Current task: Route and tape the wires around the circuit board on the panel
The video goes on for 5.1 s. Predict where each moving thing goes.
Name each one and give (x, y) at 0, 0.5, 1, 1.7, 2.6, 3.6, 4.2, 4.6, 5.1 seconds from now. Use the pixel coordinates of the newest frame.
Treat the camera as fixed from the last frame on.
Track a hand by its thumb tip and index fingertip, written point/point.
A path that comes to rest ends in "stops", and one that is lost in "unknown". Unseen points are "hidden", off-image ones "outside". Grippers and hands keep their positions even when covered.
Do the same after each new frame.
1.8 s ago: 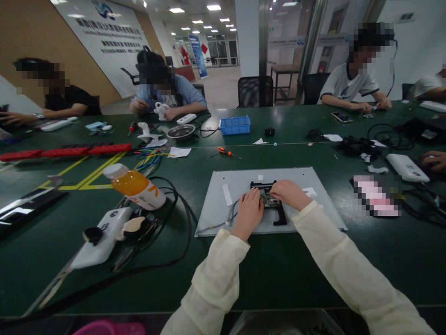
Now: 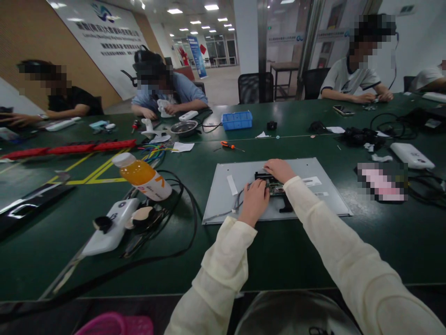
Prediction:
short white tape strip: (315, 181) (315, 181) (315, 181) (311, 174) (302, 182) (288, 185) (290, 183) hidden hidden
left hand: (267, 189)/(268, 184) (267, 189)/(269, 185) (268, 189)/(269, 185) (272, 191)/(274, 183) (274, 191)/(277, 184) (288, 197)/(290, 188) (287, 197)/(289, 188) (276, 188)/(278, 179) (232, 182)/(232, 170)
right hand: (264, 168)/(266, 170) (262, 174)/(262, 175) (264, 173)/(261, 174) (309, 173)/(305, 168) (302, 181)/(301, 181) (290, 186)/(288, 186) (292, 180)/(289, 180) (288, 182)/(282, 182) (286, 185)/(281, 186)

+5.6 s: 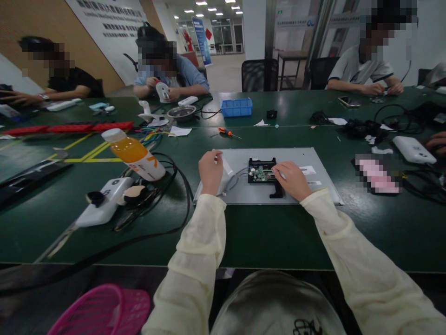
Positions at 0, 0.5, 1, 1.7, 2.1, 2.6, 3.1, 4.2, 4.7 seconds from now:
long white tape strip: (227, 167) (234, 183) (235, 184) (236, 183) hidden hidden hidden (231, 178) (235, 181)
grey wire bundle: (230, 184) (230, 184) (233, 190) (234, 193) (241, 191) (242, 191) (243, 191) (236, 175) (236, 175)
left hand: (219, 157)/(224, 154) (228, 172)/(230, 171) (227, 175)/(230, 175) (227, 175)/(231, 168) (236, 184)/(237, 182) (238, 186)/(237, 184) (244, 189)/(238, 184) (249, 186)/(246, 194) (253, 193)/(247, 206)
right hand: (276, 172)/(272, 172) (250, 201)/(244, 182) (243, 215)/(237, 196) (243, 213)/(238, 197) (244, 213)/(239, 198) (247, 207)/(242, 199) (250, 201)/(244, 198) (253, 197)/(249, 199) (255, 196)/(257, 201)

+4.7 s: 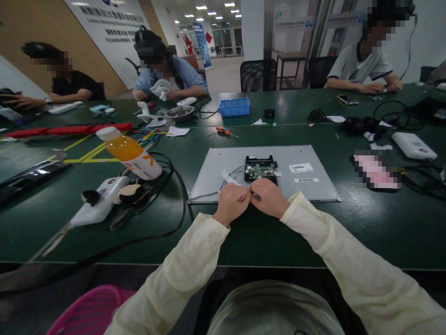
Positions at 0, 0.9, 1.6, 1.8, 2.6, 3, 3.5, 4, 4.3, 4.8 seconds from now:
long white tape strip: (229, 179) (234, 184) (223, 175) (221, 175) (212, 164) (212, 165) stops
short white tape strip: (278, 174) (278, 174) (278, 174) (278, 174) (274, 172) (275, 172) (288, 170) (286, 170) (286, 169) (302, 164)
left hand: (247, 190)/(240, 203) (240, 190)/(238, 187) (235, 188)/(237, 189) (233, 189)/(236, 191) (215, 173)/(220, 174) (224, 169)/(225, 170) (252, 157)/(249, 153) (249, 157)/(251, 154) (250, 152)/(253, 152) (245, 153)/(245, 147)
right hand: (249, 194)/(251, 199) (285, 164)/(282, 167) (281, 166)/(278, 169) (280, 166)/(278, 169) (275, 172)/(273, 167) (276, 173)/(275, 168) (290, 168)/(288, 167) (290, 167)/(287, 165) (290, 166)/(287, 164) (279, 169)/(277, 159)

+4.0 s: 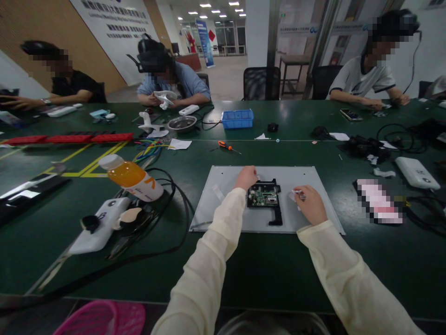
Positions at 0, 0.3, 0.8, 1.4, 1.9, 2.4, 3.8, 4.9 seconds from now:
short white tape strip: (293, 196) (293, 196) (310, 193) stops
left hand: (255, 179)/(257, 175) (256, 174)/(259, 174) (252, 178)/(251, 170) (261, 205)/(257, 191) (259, 203)/(257, 190) (258, 202)/(258, 192) (252, 194)/(256, 189) (258, 202)/(262, 196)
right hand: (297, 195)/(293, 191) (297, 194)/(293, 190) (287, 198)/(285, 186) (271, 216)/(264, 201) (273, 212)/(266, 201) (273, 212)/(265, 202) (293, 198)/(292, 195) (256, 174)/(257, 173)

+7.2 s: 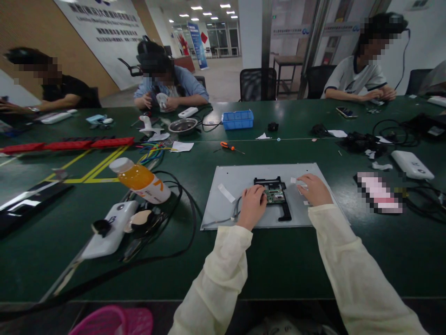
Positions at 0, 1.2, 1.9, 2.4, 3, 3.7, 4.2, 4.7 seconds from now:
small white tape piece: (294, 181) hidden (260, 178) stops
short white tape strip: (314, 188) (314, 188) (314, 188) (310, 186) (301, 189) (287, 192) stops
left hand: (264, 196)/(267, 191) (269, 200)/(273, 194) (269, 199)/(273, 192) (269, 199)/(273, 192) (268, 199)/(274, 192) (284, 204)/(287, 194) (286, 205)/(288, 197) (267, 196)/(269, 185)
right hand: (300, 186)/(297, 181) (263, 179)/(262, 182) (274, 180)/(269, 176) (309, 188)/(306, 182) (304, 190)/(304, 188) (290, 191)/(290, 191) stops

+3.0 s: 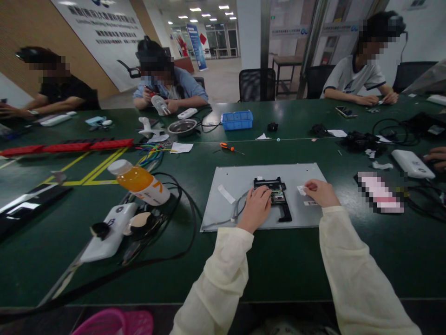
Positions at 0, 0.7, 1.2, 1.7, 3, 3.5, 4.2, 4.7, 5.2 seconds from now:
long white tape strip: (226, 194) (226, 194) (226, 194) (226, 194) (242, 208) (245, 210) hidden hidden hidden
short white tape strip: (302, 190) (287, 193) stops
grey wire bundle: (235, 209) (235, 209) (235, 209) (235, 209) (235, 209) (246, 207) stops
left hand: (269, 200)/(274, 193) (284, 205)/(288, 194) (286, 206)/(289, 197) (267, 197)/(269, 186) (230, 198)/(233, 197) (242, 209)/(245, 205) (243, 212)/(243, 202) (243, 212)/(241, 198) (244, 209)/(241, 197)
right hand: (305, 190)/(304, 188) (291, 192)/(290, 191) (289, 194)/(288, 192) (290, 192)/(290, 192) (258, 227)/(250, 213) (249, 243)/(244, 223) stops

